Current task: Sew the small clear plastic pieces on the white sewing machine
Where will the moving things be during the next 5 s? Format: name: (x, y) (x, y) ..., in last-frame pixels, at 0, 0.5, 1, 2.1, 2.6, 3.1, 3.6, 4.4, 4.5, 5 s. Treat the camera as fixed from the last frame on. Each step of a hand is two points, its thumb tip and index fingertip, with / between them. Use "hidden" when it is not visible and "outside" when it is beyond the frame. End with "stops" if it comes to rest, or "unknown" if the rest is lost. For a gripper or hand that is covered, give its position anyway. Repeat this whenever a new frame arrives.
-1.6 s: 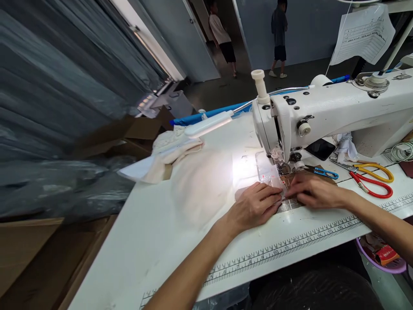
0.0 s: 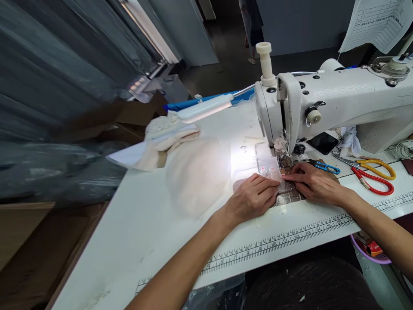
thin translucent piece: (272, 177) (270, 177) (269, 176) (269, 173) (269, 168) (268, 167) (268, 166) (269, 168) (268, 168) (268, 171)
left hand: (277, 188)/(279, 192) (276, 190)/(277, 192) (277, 199)/(276, 176) (277, 185)/(277, 171) (278, 181)/(275, 168) (275, 177)/(277, 164) (275, 177)/(277, 165) (276, 178)/(277, 164) (276, 177)/(277, 164) (277, 192)/(279, 190)
right hand: (295, 182)/(279, 178) (293, 191)/(278, 189) (294, 190)/(278, 189) (294, 190)/(277, 188) (294, 188)/(278, 185) (291, 183)/(277, 179) stops

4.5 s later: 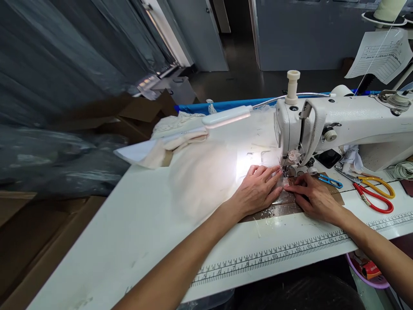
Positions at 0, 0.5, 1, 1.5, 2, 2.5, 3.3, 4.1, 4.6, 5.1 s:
thin translucent piece: (274, 177) (274, 180) (275, 179) (276, 177) (273, 174) (272, 171) (268, 165) (271, 169) stops
left hand: (281, 187)/(282, 174) (283, 202)/(284, 200) (281, 202)/(287, 198) (280, 203)/(283, 198) (279, 201)/(285, 192) (282, 199)/(284, 187) (283, 194)/(280, 180) (280, 181)/(277, 165) (268, 158)/(271, 161) (214, 163)/(219, 155)
right hand: (296, 194)/(282, 189) (295, 194)/(283, 188) (296, 193)/(283, 189) (296, 193)/(284, 188) (295, 189)/(283, 181) (294, 189)/(284, 181) (300, 169)/(301, 180) (302, 182)/(297, 179) (303, 184)/(293, 178) (302, 188)/(293, 185)

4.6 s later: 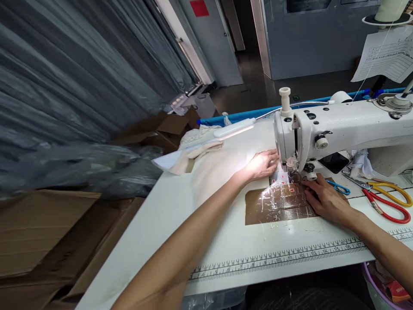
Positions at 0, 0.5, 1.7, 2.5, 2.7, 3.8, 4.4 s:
thin translucent piece: hidden hidden (268, 206) (286, 210) (278, 206) (275, 209) (279, 196)
left hand: (274, 164)/(277, 166) (225, 169)/(229, 162) (262, 191)/(265, 186) (274, 185)/(270, 190) (263, 180)/(263, 181) (276, 164)/(279, 166) (286, 201)/(285, 188)
right hand: (307, 189)/(298, 183) (305, 193)/(297, 189) (306, 194)/(298, 193) (298, 208)/(286, 201) (300, 199)/(296, 203) (300, 198)/(298, 198) (293, 197)/(289, 196)

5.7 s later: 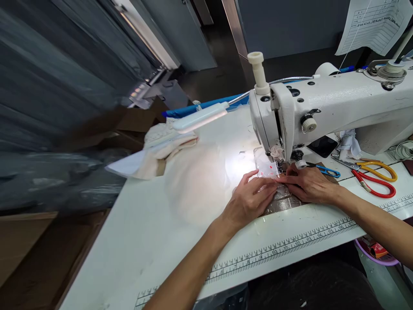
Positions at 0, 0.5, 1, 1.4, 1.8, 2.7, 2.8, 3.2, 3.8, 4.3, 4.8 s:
thin translucent piece: (271, 184) (271, 185) (272, 184) (270, 183) (270, 184) (270, 180) (270, 178) (267, 171) (266, 171) (267, 172) (267, 178)
left hand: (273, 189)/(278, 189) (274, 189)/(279, 190) (275, 189)/(278, 191) (275, 191)/(279, 192) (275, 193)/(280, 192) (276, 186)/(278, 177) (276, 185)/(277, 176) (274, 179)/(277, 171) (274, 180)/(277, 170) (276, 180)/(277, 169) (274, 190)/(277, 191)
right hand: (287, 185)/(275, 180) (288, 184)/(277, 180) (289, 185)/(278, 181) (293, 181)/(280, 177) (291, 191)/(278, 192) (290, 194)/(281, 192) (290, 192)/(281, 191) (288, 188)/(280, 186) (289, 186)/(277, 184) stops

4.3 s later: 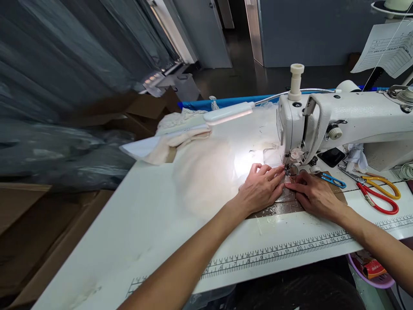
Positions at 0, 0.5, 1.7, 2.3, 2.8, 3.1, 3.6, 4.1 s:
thin translucent piece: (276, 174) (276, 179) (274, 175) (274, 171) (274, 167) stops
left hand: (284, 182)/(285, 172) (283, 192)/(284, 193) (280, 196)/(284, 194) (282, 196)/(287, 187) (284, 193)/(285, 182) (286, 193)/(285, 180) (287, 192)/(285, 175) (286, 187)/(284, 166)
right hand: (297, 190)/(284, 186) (297, 190)/(284, 184) (297, 189)/(284, 181) (296, 189)/(287, 183) (295, 188)/(287, 179) (298, 184)/(290, 180) (302, 174)/(300, 177) (305, 175)/(303, 181)

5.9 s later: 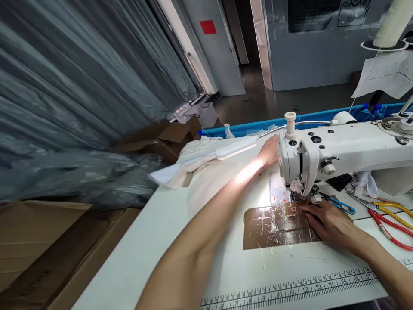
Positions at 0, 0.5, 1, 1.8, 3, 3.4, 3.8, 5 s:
thin translucent piece: hidden hidden hidden (225, 225) (283, 240) (273, 248) (297, 263) (316, 256)
right hand: (308, 213)/(298, 211) (309, 215)/(295, 211) (308, 215)/(299, 214) (309, 215)/(299, 213) (308, 214)/(299, 214) (307, 217)/(294, 216) (300, 250)/(286, 234) (311, 231)/(310, 230)

